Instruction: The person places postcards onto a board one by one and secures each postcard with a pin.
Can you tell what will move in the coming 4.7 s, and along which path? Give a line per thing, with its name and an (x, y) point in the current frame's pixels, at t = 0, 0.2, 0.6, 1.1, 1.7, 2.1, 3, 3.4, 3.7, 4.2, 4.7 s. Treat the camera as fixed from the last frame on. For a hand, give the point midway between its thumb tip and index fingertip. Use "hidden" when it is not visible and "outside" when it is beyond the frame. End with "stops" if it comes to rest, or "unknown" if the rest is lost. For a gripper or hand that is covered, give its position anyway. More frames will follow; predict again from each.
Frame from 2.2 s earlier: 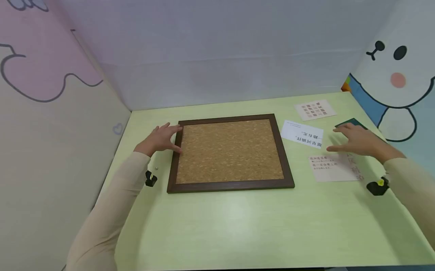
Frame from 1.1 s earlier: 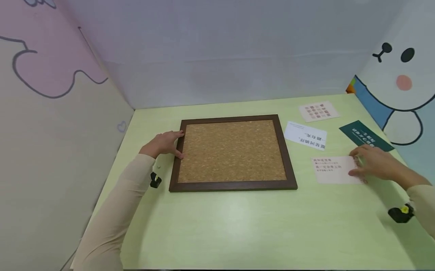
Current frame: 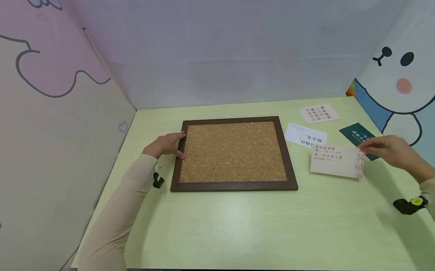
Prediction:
pale pink postcard with red text: (337, 161) (336, 161) (329, 153) (300, 134) (254, 126) (236, 130) (210, 137) stops
right hand: (359, 149) (358, 148) (350, 141) (318, 123) (272, 116) (252, 119) (224, 125) (221, 124) (221, 125) (221, 136) (220, 135)

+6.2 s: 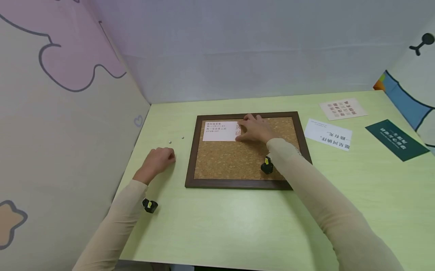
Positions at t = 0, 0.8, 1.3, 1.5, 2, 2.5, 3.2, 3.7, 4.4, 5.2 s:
small metal pin: hidden hidden (179, 152) hidden hidden hidden (197, 125) (206, 124) stops
left hand: (172, 159) (175, 152) (175, 149) (177, 154) (177, 154) (181, 144) (195, 125) (203, 123) (204, 123) (203, 119)

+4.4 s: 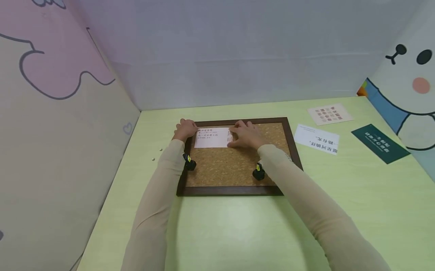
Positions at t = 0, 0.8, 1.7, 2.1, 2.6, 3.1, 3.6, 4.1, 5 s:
right hand: (227, 137) (227, 137) (237, 135) (256, 133) (293, 131) (338, 135) (388, 145) (398, 155) (409, 148)

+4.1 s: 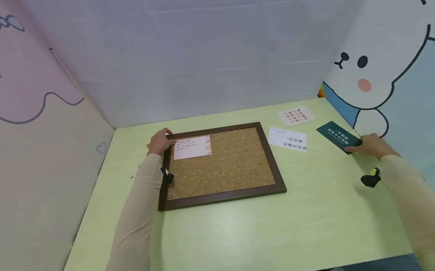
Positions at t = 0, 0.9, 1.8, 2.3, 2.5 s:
dark green postcard: (341, 137) (341, 136) (340, 119) (304, 112) (288, 112)
right hand: (355, 146) (362, 139) (362, 120) (324, 111) (308, 111)

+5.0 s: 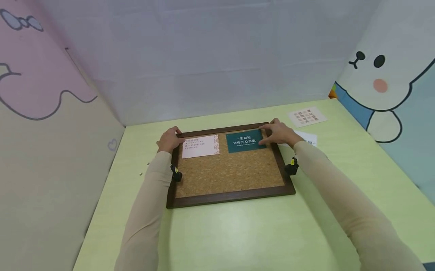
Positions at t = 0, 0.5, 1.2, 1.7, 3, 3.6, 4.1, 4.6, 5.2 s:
small metal pin: hidden hidden (161, 156) hidden hidden hidden (164, 154) (169, 146) (190, 138)
left hand: (181, 137) (181, 136) (158, 154) (159, 155) (161, 161) (163, 159) (162, 154) (167, 146) (188, 138)

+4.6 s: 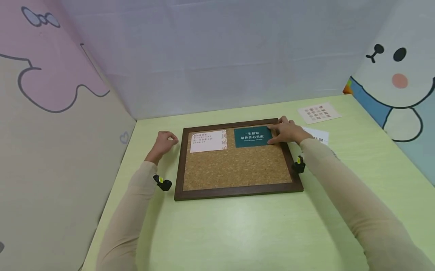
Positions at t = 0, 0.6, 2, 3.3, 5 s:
small metal pin: (177, 141) (199, 133) (236, 130) stops
left hand: (176, 141) (196, 134) (233, 130) stops

